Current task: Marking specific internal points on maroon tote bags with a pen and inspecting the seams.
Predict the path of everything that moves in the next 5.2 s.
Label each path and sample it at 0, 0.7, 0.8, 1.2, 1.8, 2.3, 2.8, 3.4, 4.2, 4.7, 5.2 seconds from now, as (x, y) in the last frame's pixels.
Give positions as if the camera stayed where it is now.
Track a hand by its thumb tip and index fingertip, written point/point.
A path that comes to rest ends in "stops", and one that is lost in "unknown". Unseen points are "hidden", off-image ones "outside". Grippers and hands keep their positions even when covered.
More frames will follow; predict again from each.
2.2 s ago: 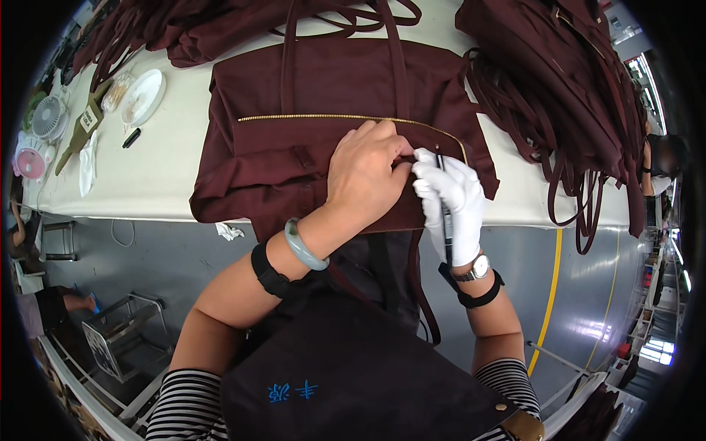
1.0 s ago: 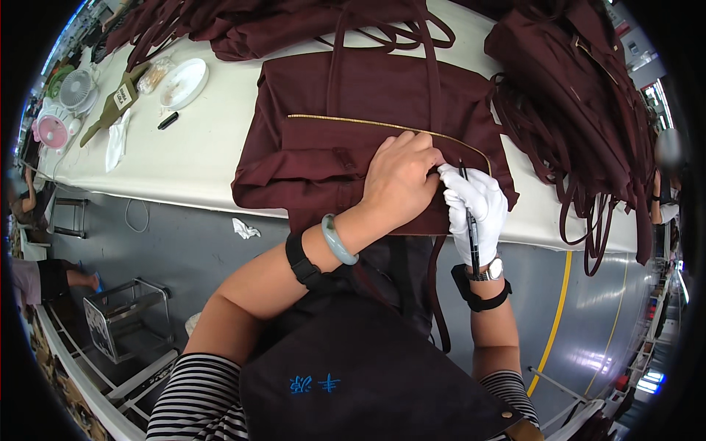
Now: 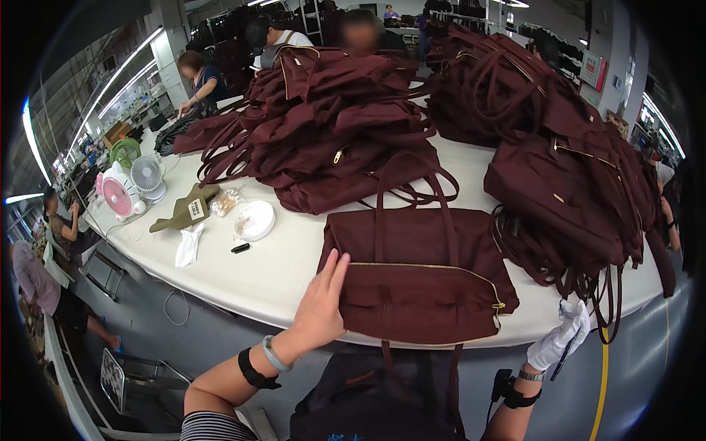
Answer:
maroon tote bag: (414, 270) (417, 273) (418, 277) (479, 172) (325, 55) (334, 50) (323, 57) (350, 53) (350, 53) (350, 53) hidden
maroon tote bag: (557, 198) (557, 198) (557, 198) (557, 198) (557, 198) (557, 198) (557, 198) (557, 198) (569, 212) (523, 221) (436, 309)
black marker pen: (566, 351) (589, 371) (591, 374) (607, 380) (605, 373) (596, 370) (589, 365) (591, 378) (590, 406) (589, 396) (595, 405)
left hand: (351, 311)/(345, 256) (367, 323)/(393, 300) (365, 314)/(396, 300) (438, 82)/(430, 56) (304, 57)/(308, 59) (321, 46)/(299, 20) (248, 73)/(260, 76) (289, 34)/(299, 51) (574, 198)/(575, 188) (422, 403)/(422, 394) (410, 437)/(453, 412)
right hand: (578, 320)/(580, 304) (606, 346)/(613, 329) (610, 348)/(615, 330) (627, 355)/(636, 338) (621, 349)/(630, 333) (613, 339)/(619, 323) (604, 333)/(607, 322) (606, 356)/(607, 344) (607, 389)/(609, 376) (606, 373)/(610, 357) (612, 380)/(619, 360)

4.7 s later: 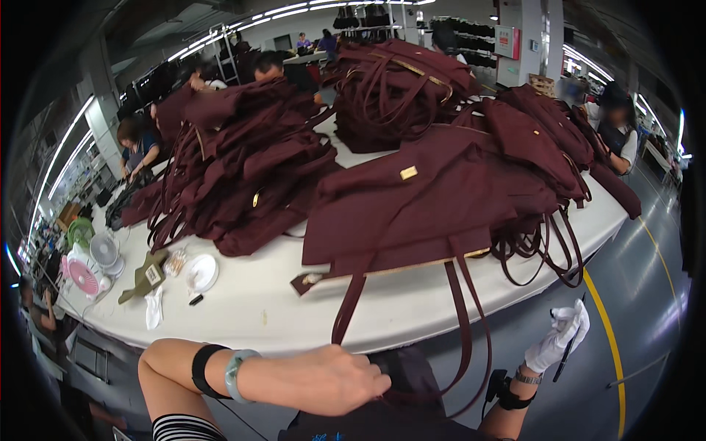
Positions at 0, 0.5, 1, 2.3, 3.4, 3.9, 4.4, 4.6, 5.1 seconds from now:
maroon tote bag: (414, 209) (349, 308) (355, 299) (340, 300) (329, 300) stops
black marker pen: (569, 343) (577, 351) (560, 329) (444, 324) (371, 300) (369, 302) (368, 305) (372, 310) (364, 329)
left hand: (369, 394)/(367, 386) (370, 428)/(401, 397) (327, 361)/(349, 330) (286, 292)/(289, 275) (332, 331)/(332, 309) stops
right hand: (579, 316)/(577, 300) (584, 321)/(584, 301) (566, 298)/(560, 280) (430, 318)/(419, 303) (342, 302)/(343, 305) (339, 307)/(341, 310) (337, 308)/(339, 312) (350, 303)/(347, 299) (339, 334)/(333, 324)

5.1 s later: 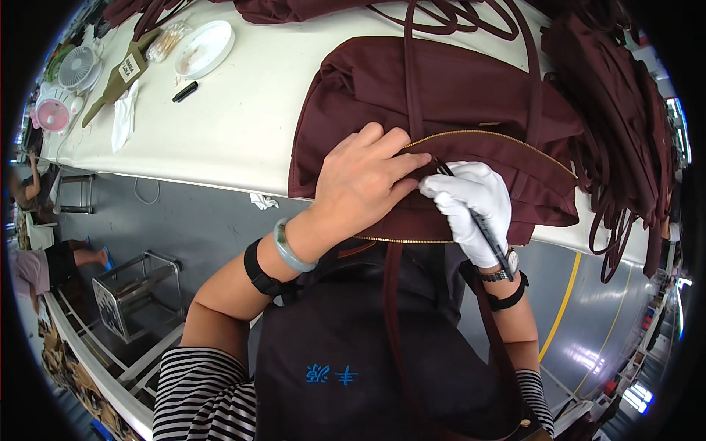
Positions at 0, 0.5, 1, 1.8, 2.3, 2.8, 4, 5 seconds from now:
maroon tote bag: (436, 139) (443, 141) (455, 144) (451, 144) (519, 164) (482, 155) (463, 143) (456, 142)
black marker pen: (475, 216) (517, 222) (519, 223) (460, 216) (576, 244) (569, 235) (573, 196) (564, 201)
left hand: (404, 179)/(422, 158) (406, 183)/(423, 156) (409, 169)/(414, 151) (406, 163)/(409, 152) (445, 199)/(482, 179) (480, 173)/(512, 154) (503, 165)/(500, 157) (505, 167)/(502, 161)
right hand: (429, 201)/(431, 185) (494, 198)/(486, 178) (494, 193)/(490, 176) (428, 203)/(430, 186) (577, 216)/(570, 193) (569, 206)/(561, 186) (558, 168)/(551, 161) (538, 164)/(538, 163)

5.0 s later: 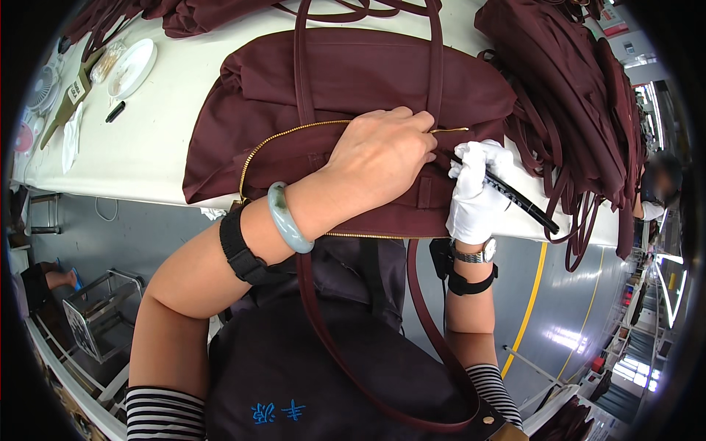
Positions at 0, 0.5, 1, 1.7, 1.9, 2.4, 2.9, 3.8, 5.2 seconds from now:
maroon tote bag: (351, 132) (350, 132) (350, 132) (349, 131) (348, 132) (350, 133) (350, 140) (332, 127) (333, 139)
black marker pen: (502, 187) (510, 184) (503, 186) (484, 214) (480, 205) (477, 204) (545, 254) (413, 237) (396, 221)
left hand: (427, 156)/(423, 149) (428, 156)/(423, 151) (427, 157)/(423, 150) (428, 155)/(423, 150) (429, 153)/(425, 148) (428, 154)/(421, 148) (400, 154)/(403, 146) (303, 190)/(288, 147) (307, 196)/(297, 184)
right hand: (465, 148)/(466, 147) (481, 148)/(478, 151) (470, 149)/(467, 148) (460, 168)/(462, 151) (455, 164)/(456, 147) (456, 159)/(451, 144) (559, 222)/(565, 193) (378, 205)/(372, 193) (363, 180)/(363, 134)

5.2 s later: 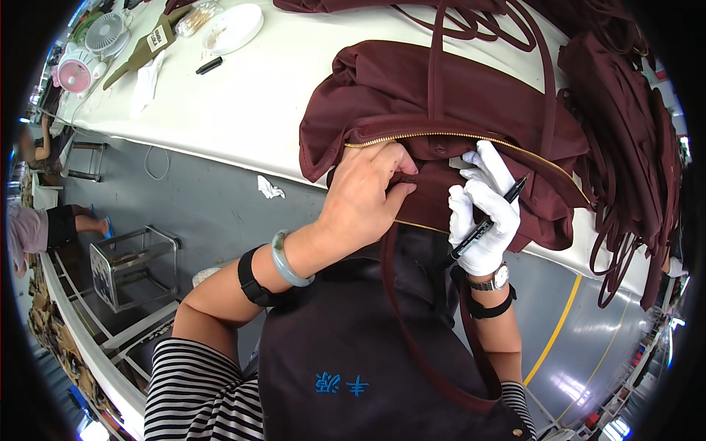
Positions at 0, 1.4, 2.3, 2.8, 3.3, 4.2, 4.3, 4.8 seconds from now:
maroon tote bag: (445, 141) (441, 138) (463, 150) (470, 158) (455, 152) (452, 151) stops
black marker pen: (485, 224) (446, 230) (537, 257) (543, 260) (534, 262) (528, 258) (518, 257) (562, 244)
left hand: (409, 188)/(405, 174) (400, 181)/(402, 168) (424, 197)/(435, 168) (485, 216)/(483, 197) (484, 217)/(484, 208) (485, 216)/(485, 208) (483, 214)/(483, 206) (490, 218)/(485, 207)
right hand: (466, 182)/(467, 143) (419, 224)/(406, 195) (531, 229)/(537, 216) (534, 230)/(534, 210) (505, 242)/(509, 221) (498, 238)/(501, 228) (495, 238)/(495, 223) (530, 223)/(529, 219)

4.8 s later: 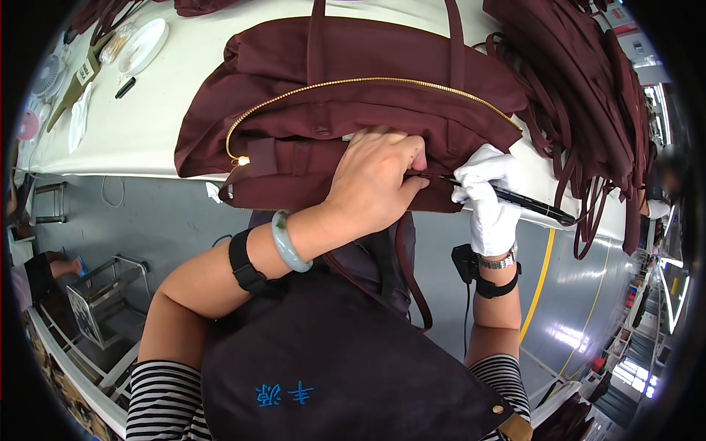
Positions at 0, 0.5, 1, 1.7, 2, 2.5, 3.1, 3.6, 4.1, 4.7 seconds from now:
black marker pen: (510, 197) (504, 189) (496, 197) (491, 222) (460, 224) (490, 221) (475, 218) (471, 217) (460, 218) (473, 217)
right hand: (465, 178)/(464, 174) (445, 171)/(444, 166) (439, 173)/(437, 168) (451, 195)/(448, 177) (427, 205)/(416, 187) (449, 198)/(441, 173) (439, 193)/(432, 177) (437, 190)/(429, 172) (427, 202)/(420, 180) (439, 199)/(434, 183)

